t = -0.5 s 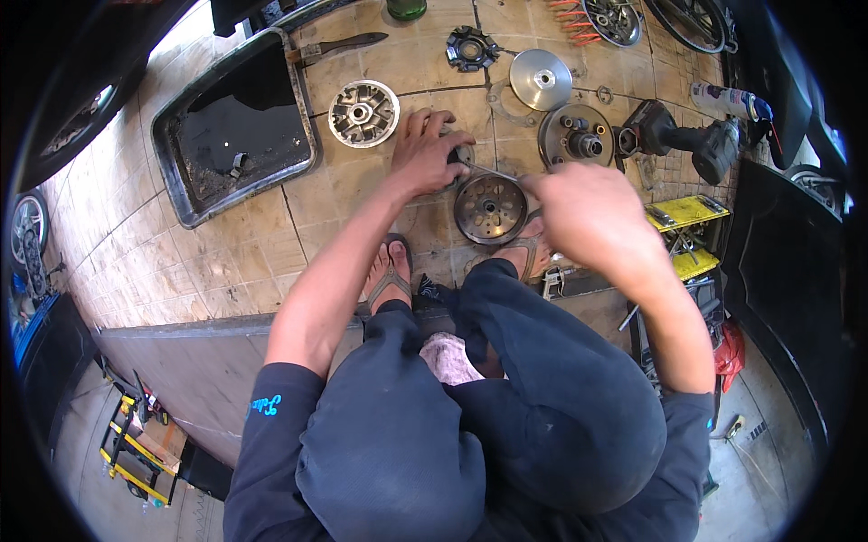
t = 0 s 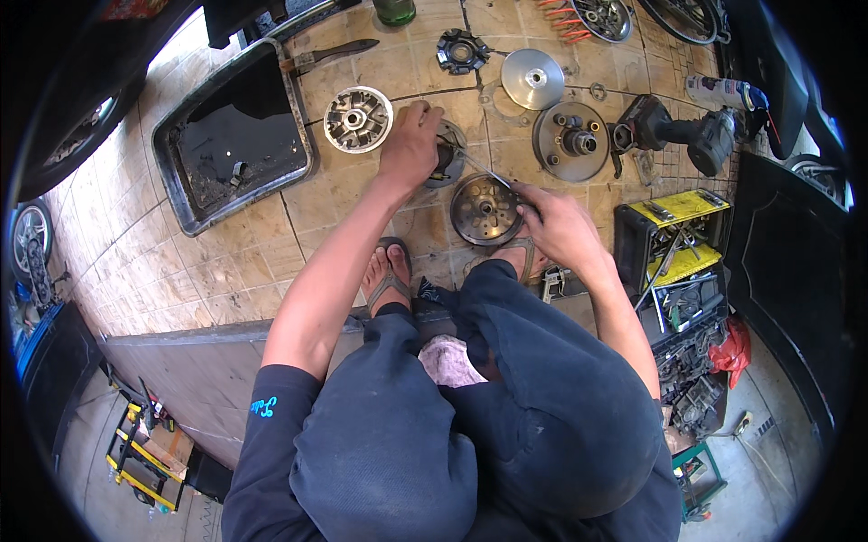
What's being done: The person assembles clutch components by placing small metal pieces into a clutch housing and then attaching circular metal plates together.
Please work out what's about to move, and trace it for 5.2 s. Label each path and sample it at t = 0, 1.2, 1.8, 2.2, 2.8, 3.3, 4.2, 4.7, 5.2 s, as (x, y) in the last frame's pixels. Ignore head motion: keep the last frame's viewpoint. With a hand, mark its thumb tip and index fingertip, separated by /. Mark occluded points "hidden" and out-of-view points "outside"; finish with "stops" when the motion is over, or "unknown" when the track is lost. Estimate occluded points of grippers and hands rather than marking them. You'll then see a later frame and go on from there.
black-handled screwdriver: (515, 194) (496, 186) (500, 176) (508, 177) (518, 177) (521, 178) (490, 191) (522, 186) (555, 182)
left hand: (431, 137)/(441, 112) (462, 151)/(445, 117) (470, 156)/(456, 128) (469, 154)/(458, 130) (442, 144)/(454, 113) (460, 158)/(448, 154) (470, 152)/(449, 117) stops
right hand: (525, 208)/(517, 186) (501, 214)/(500, 191) (517, 203)/(516, 198) (497, 161)/(501, 160) (536, 196)/(529, 178) (535, 193)/(528, 182) (491, 217)/(492, 195) (516, 161)/(518, 165) (567, 204)/(566, 187)

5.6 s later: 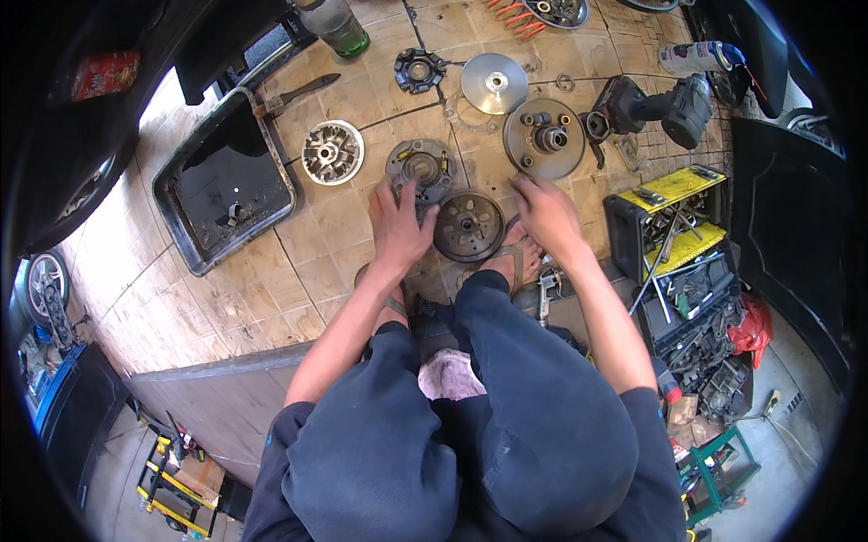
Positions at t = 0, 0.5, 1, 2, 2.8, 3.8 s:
black-handled screwdriver: (544, 187) (558, 189) (570, 191) stops
flat metal ring plate: (469, 110) (466, 122) (428, 191) (420, 168) (419, 169) (427, 166)
left hand: (438, 209)/(418, 177) (417, 202)/(408, 182) (420, 189)/(415, 184) (402, 190)/(399, 188) (403, 190)/(399, 189) (416, 195)/(401, 166)
right hand: (521, 194)/(519, 183) (472, 138)/(482, 128) (453, 186)/(453, 183) (441, 147)/(454, 146) (444, 149)/(452, 144) (448, 167)/(466, 161)

